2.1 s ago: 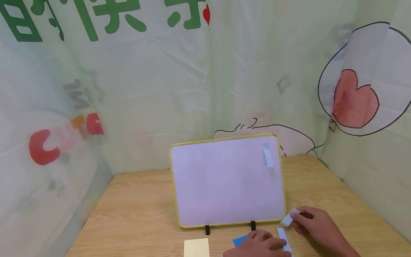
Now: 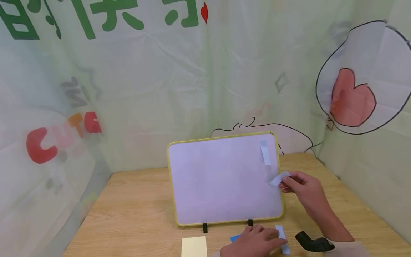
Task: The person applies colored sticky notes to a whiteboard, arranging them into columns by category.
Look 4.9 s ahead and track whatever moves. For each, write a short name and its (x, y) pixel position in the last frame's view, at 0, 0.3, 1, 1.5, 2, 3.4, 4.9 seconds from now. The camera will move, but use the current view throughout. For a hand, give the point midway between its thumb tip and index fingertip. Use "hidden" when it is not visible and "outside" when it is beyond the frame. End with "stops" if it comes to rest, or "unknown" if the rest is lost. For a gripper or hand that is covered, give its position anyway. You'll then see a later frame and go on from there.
light blue sticky note strip: (279, 179) (275, 173) (273, 167) (274, 169) (271, 172) (271, 177) (267, 177)
left hand: (291, 252) (290, 253) (288, 245) (280, 212) (274, 187) (278, 183) (275, 193)
right hand: (290, 176) (286, 171) (285, 167) (284, 171) (283, 174) (285, 177) (282, 171)

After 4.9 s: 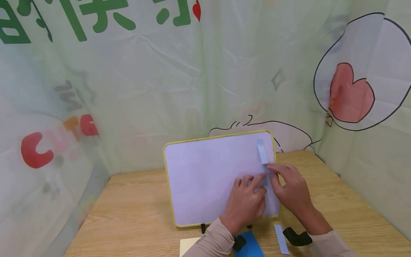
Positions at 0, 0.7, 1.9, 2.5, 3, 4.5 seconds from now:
right hand: (279, 171) (276, 163) (269, 173) (274, 174) stops

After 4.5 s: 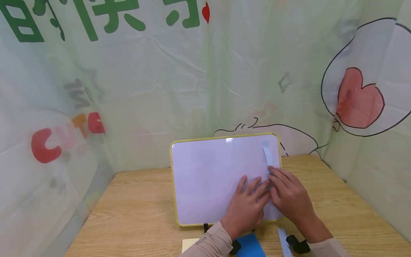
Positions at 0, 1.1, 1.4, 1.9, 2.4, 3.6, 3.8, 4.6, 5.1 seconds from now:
left hand: (277, 198) (275, 200) (276, 202) (275, 221) (278, 233) (280, 246) (281, 248) outside outside
right hand: (280, 179) (282, 179) (285, 182) (294, 195) (287, 221) (290, 238) (288, 235) (287, 228) (286, 227)

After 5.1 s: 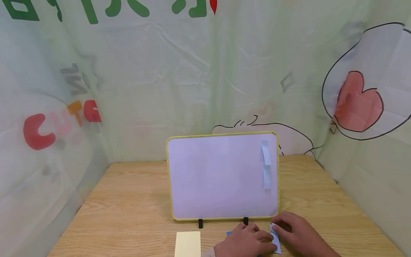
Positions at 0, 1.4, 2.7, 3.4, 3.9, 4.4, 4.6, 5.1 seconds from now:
light blue sticky note strip: (275, 236) (276, 229) (280, 222) (284, 216) (285, 212) (280, 202) (279, 196) (275, 196)
left hand: (283, 256) (283, 256) (282, 256) outside (283, 256) (283, 256) (284, 254) (282, 245)
right hand: (280, 224) (285, 221) (293, 212) (297, 208) (298, 204) (297, 197) (296, 192) (292, 194)

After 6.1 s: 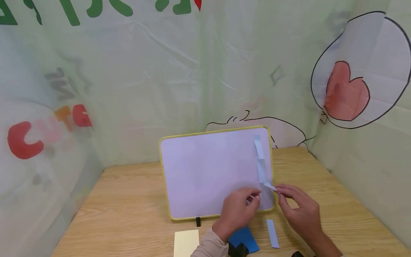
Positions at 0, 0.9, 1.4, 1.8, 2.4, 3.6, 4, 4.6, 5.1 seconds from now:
light blue sticky note strip: (270, 186) (268, 191) (268, 193) (267, 196) stops
left hand: (271, 193) (274, 192) (274, 193) (274, 195) (273, 202) (269, 214) stops
right hand: (287, 192) (281, 195) (281, 198) (282, 198) (282, 194) (275, 192) (273, 193) (272, 194) (276, 192)

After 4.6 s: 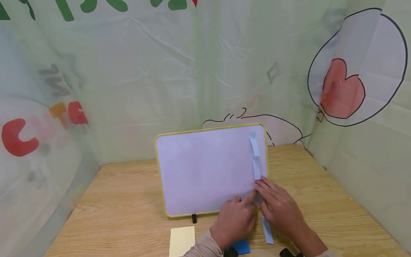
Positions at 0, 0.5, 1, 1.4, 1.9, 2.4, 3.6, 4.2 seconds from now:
right hand: (267, 191) (272, 189) (268, 190) (272, 188) (269, 190) (266, 192) (268, 192) (272, 197)

